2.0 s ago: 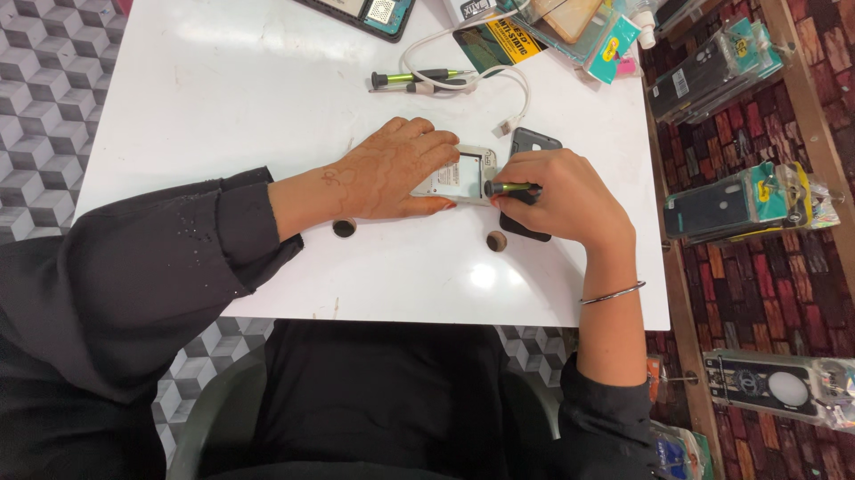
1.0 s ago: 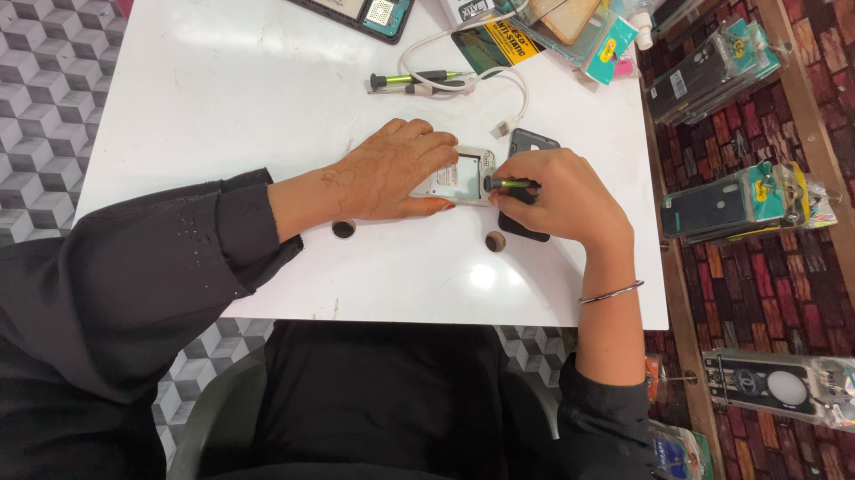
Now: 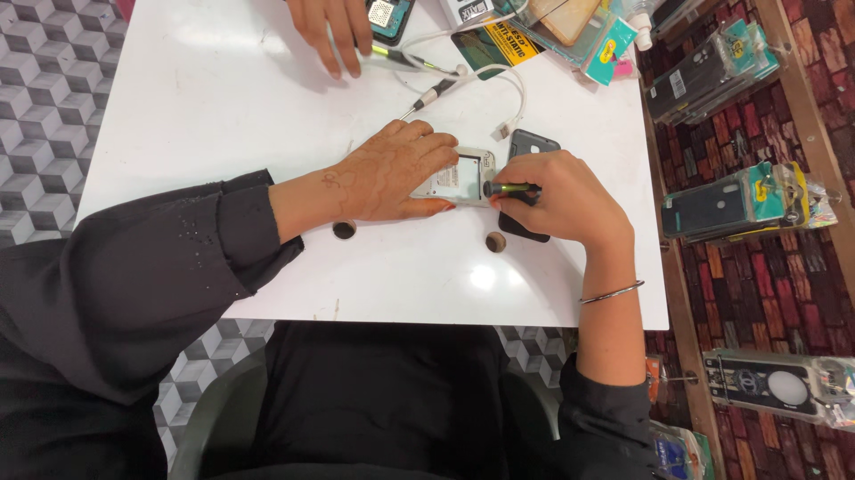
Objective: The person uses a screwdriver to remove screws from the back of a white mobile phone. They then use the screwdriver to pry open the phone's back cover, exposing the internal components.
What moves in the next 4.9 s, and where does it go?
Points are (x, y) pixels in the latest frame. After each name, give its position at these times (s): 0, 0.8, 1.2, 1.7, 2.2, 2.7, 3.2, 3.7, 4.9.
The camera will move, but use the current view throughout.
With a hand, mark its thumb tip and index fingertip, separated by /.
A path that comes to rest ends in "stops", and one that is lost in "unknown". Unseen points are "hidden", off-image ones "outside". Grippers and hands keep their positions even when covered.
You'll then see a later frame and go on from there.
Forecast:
left hand: (444, 210)/(450, 164) (453, 222)/(469, 200) outside/(540, 468) (485, 477)/(509, 450) outside/(507, 475) outside/(513, 469) outside/(536, 458) (487, 251)/(511, 211) (462, 203)/(463, 169)

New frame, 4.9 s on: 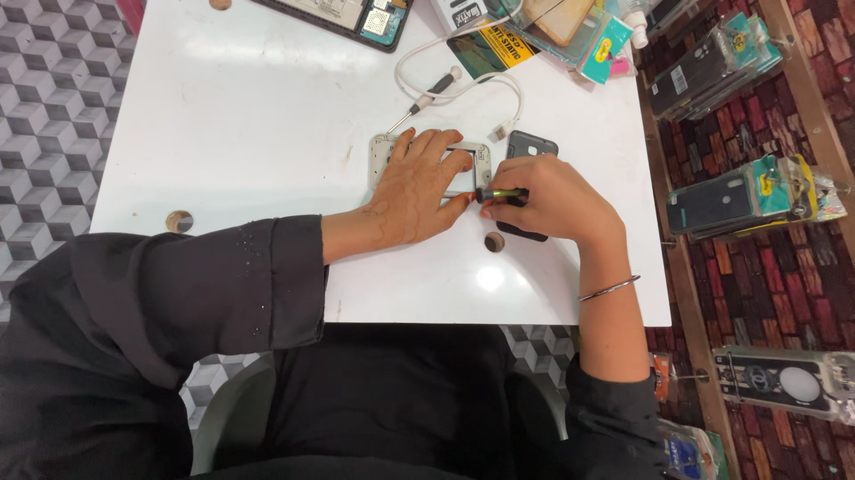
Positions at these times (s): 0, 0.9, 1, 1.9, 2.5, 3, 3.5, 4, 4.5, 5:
green and black precision screwdriver: (505, 195) (506, 179) (508, 174) (502, 176) stops
right hand: (488, 216)/(497, 201) (495, 192)/(494, 177) (497, 185)/(495, 168) (501, 187)/(491, 174) (496, 189)/(490, 179) (503, 189)/(492, 179) (508, 187)/(493, 178) (510, 185)/(491, 176) (517, 186)/(490, 175) (509, 185)/(491, 173)

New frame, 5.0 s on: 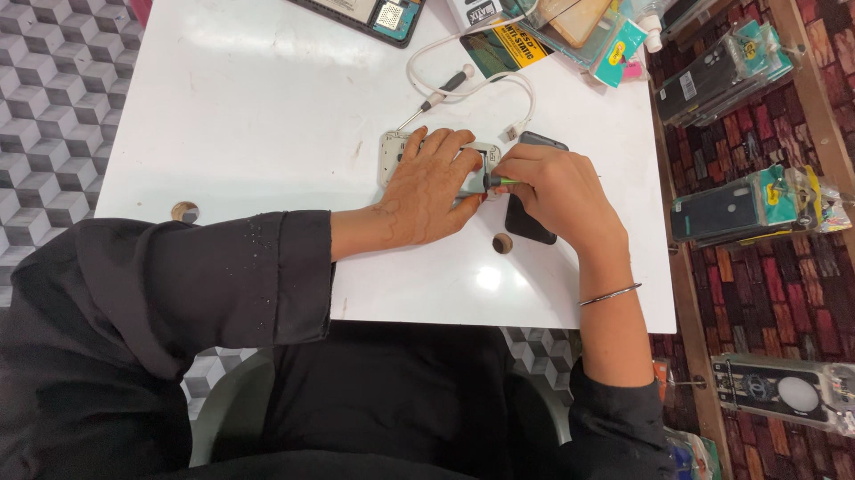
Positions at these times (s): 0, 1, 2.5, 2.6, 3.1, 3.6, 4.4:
green and black precision screwdriver: (508, 181) (510, 182) (510, 181) (510, 180) (533, 140) (586, 112) (574, 123)
right hand: (518, 187)/(500, 175) (506, 187)/(499, 174) (504, 192)/(498, 177) (505, 191)/(497, 177) (534, 156)/(528, 131) (560, 130)/(646, 66) (548, 136)/(595, 90)

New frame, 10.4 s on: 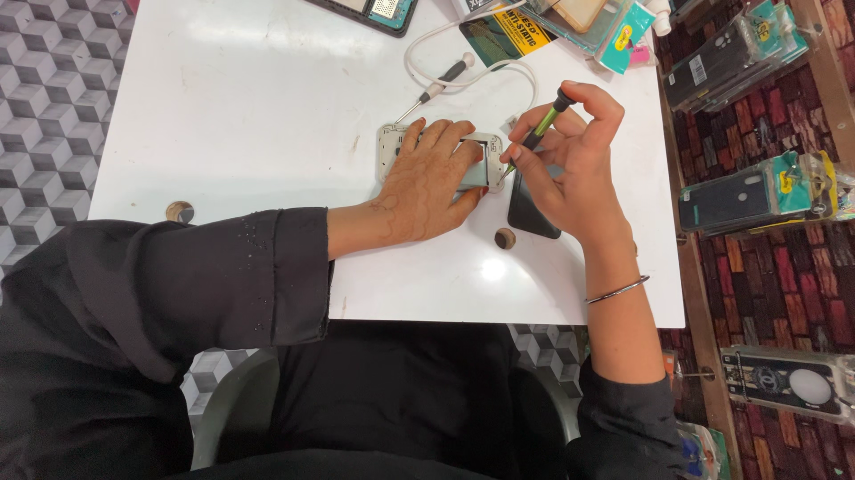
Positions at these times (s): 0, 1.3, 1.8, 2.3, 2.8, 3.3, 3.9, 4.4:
right hand: (518, 148)/(566, 99) (515, 148)/(564, 99) (515, 148)/(564, 92) (512, 151)/(556, 95) (508, 144)/(571, 97) (503, 154)/(568, 95) (531, 141)/(565, 104) (534, 127)/(570, 91)

